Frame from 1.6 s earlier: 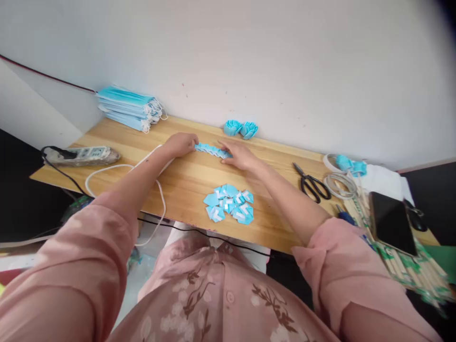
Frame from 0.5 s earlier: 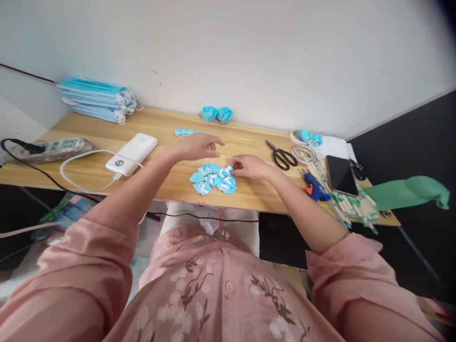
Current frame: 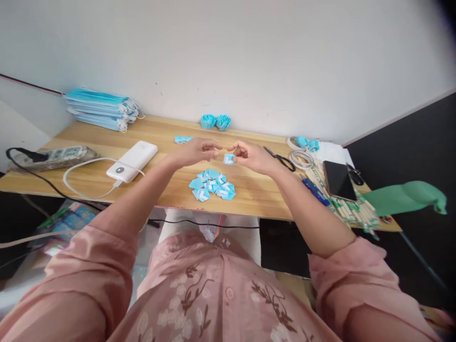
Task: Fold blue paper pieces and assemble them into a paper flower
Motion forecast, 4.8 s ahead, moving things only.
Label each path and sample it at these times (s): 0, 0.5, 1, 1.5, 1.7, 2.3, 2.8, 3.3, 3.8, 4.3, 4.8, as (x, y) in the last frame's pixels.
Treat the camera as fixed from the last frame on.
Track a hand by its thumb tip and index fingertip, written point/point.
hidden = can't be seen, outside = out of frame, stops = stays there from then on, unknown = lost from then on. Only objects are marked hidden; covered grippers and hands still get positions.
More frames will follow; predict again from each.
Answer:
folded blue paper petal: (229, 159) (230, 137) (230, 134) (228, 143) (226, 141) (225, 142) (224, 139) stops
left hand: (218, 156)/(222, 150) (230, 139)/(223, 143) (230, 136)/(226, 138) (230, 145)/(224, 149) (225, 142)/(220, 147) stops
right hand: (233, 161)/(228, 154) (235, 133)/(232, 122) (231, 136)/(233, 141) (226, 140)/(228, 146) (234, 134)/(228, 143) (228, 142)/(228, 147) (228, 144)/(229, 148) stops

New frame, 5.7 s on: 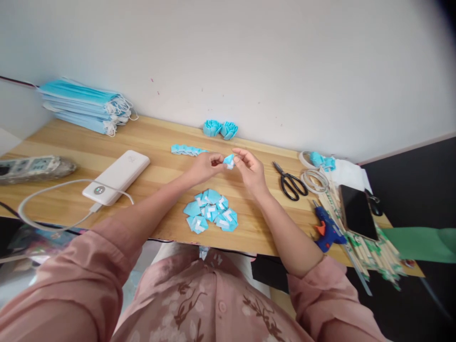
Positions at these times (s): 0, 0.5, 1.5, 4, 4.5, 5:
folded blue paper petal: (229, 161) (228, 167) (233, 161) (234, 165) (211, 130) (211, 142)
left hand: (227, 165)/(219, 169) (225, 169)/(222, 172) (221, 152)/(225, 145) unknown
right hand: (235, 157)/(232, 151) (231, 164)/(229, 163) (239, 157)/(238, 158) (237, 160)/(238, 162) (218, 125)/(215, 123) (215, 131)/(211, 135)

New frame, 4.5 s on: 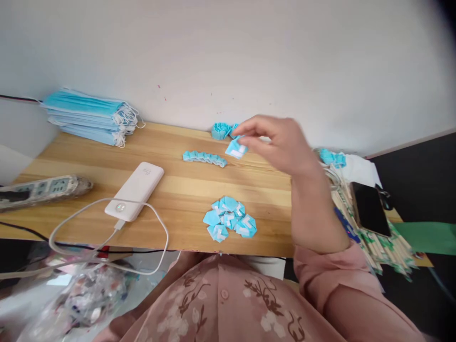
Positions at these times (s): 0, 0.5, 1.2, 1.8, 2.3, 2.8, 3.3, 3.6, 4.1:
folded blue paper petal: (236, 148) (232, 157) (253, 150) (232, 142) stops
right hand: (244, 143)/(239, 141) (236, 146)/(231, 150) (257, 136)/(252, 128) (237, 145)/(234, 147) (237, 142)/(236, 143) (233, 143)/(231, 149) (232, 144)/(230, 149) (234, 144)/(230, 149) (238, 144)/(234, 141)

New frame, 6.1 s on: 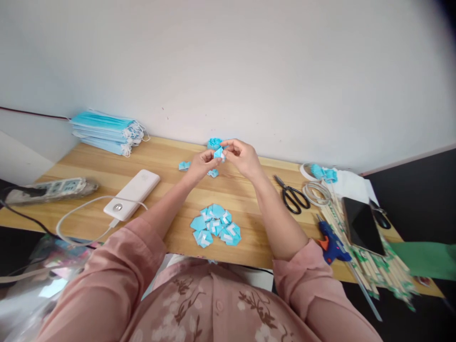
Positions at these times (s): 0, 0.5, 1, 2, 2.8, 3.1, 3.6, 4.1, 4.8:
right hand: (226, 152)/(220, 146) (223, 154)/(219, 154) (223, 155)/(219, 157) (225, 156)/(221, 159) (227, 156)/(221, 159) (226, 153)/(223, 142) (223, 156)/(218, 144) (224, 155)/(219, 143) (224, 154)/(220, 155)

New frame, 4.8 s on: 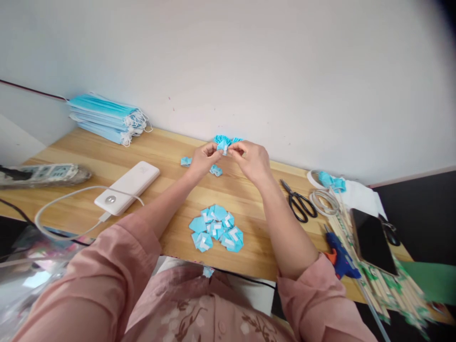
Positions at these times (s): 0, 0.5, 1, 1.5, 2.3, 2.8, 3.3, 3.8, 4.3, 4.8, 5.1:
folded blue paper petal: (223, 147) (224, 149) (224, 150) (224, 150) (224, 151) (224, 151) (225, 150) (226, 149) (237, 155) (238, 153) (234, 152)
white tape backing scrap: hidden hidden hidden hidden hidden hidden hidden (250, 155) (282, 273) stops
left hand: (225, 151)/(220, 155) (227, 154)/(223, 158) (227, 154)/(223, 157) (228, 154)/(222, 158) (227, 155)/(221, 158) (227, 155)/(221, 159) (229, 155)/(220, 159) (228, 153)/(221, 158) (236, 158)/(231, 166) (236, 160)/(229, 165) (230, 158)/(225, 163)
right hand: (231, 151)/(227, 153) (229, 153)/(227, 155) (231, 153)/(228, 156) (231, 154)/(228, 156) (232, 154)/(229, 156) (232, 154)/(227, 157) (233, 153)/(229, 156) (255, 159)/(251, 161) (272, 200)/(269, 182) (242, 160)/(241, 164) (246, 160)/(244, 158)

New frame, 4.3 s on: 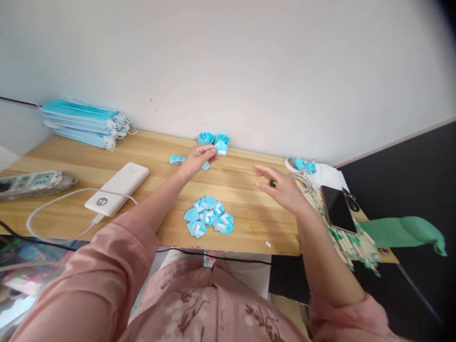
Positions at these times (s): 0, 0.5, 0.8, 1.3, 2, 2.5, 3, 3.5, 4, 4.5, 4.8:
folded blue paper petal: (221, 147) (221, 146) (218, 146) (221, 149) (220, 150) (220, 150) (223, 149) (236, 158) (226, 149) (235, 153) (234, 155)
white tape backing scrap: (268, 244) (268, 244) (268, 244) hidden hidden hidden (301, 264) hidden hidden hidden hidden
white tape backing scrap: (222, 153) (222, 152) (219, 150) hidden hidden (227, 153) (248, 173) (276, 200) hidden hidden hidden
left hand: (220, 150)/(217, 158) (220, 152)/(215, 158) (215, 151)/(211, 156) (220, 156)/(219, 159) (218, 156)/(218, 160) (217, 154)/(214, 159) (222, 151)/(216, 158) (233, 159)/(225, 165) (222, 151)/(215, 158) (229, 155)/(224, 161) (228, 157)/(223, 163)
right hand: (255, 184)/(251, 169) (226, 152)/(226, 156) (229, 151)/(227, 150) (223, 156)/(221, 158) (224, 157)/(219, 157) (231, 155)/(226, 155) (302, 256)/(301, 266) (244, 160)/(239, 157) (273, 209)/(267, 199) (308, 227)/(301, 211) (303, 254)/(310, 225)

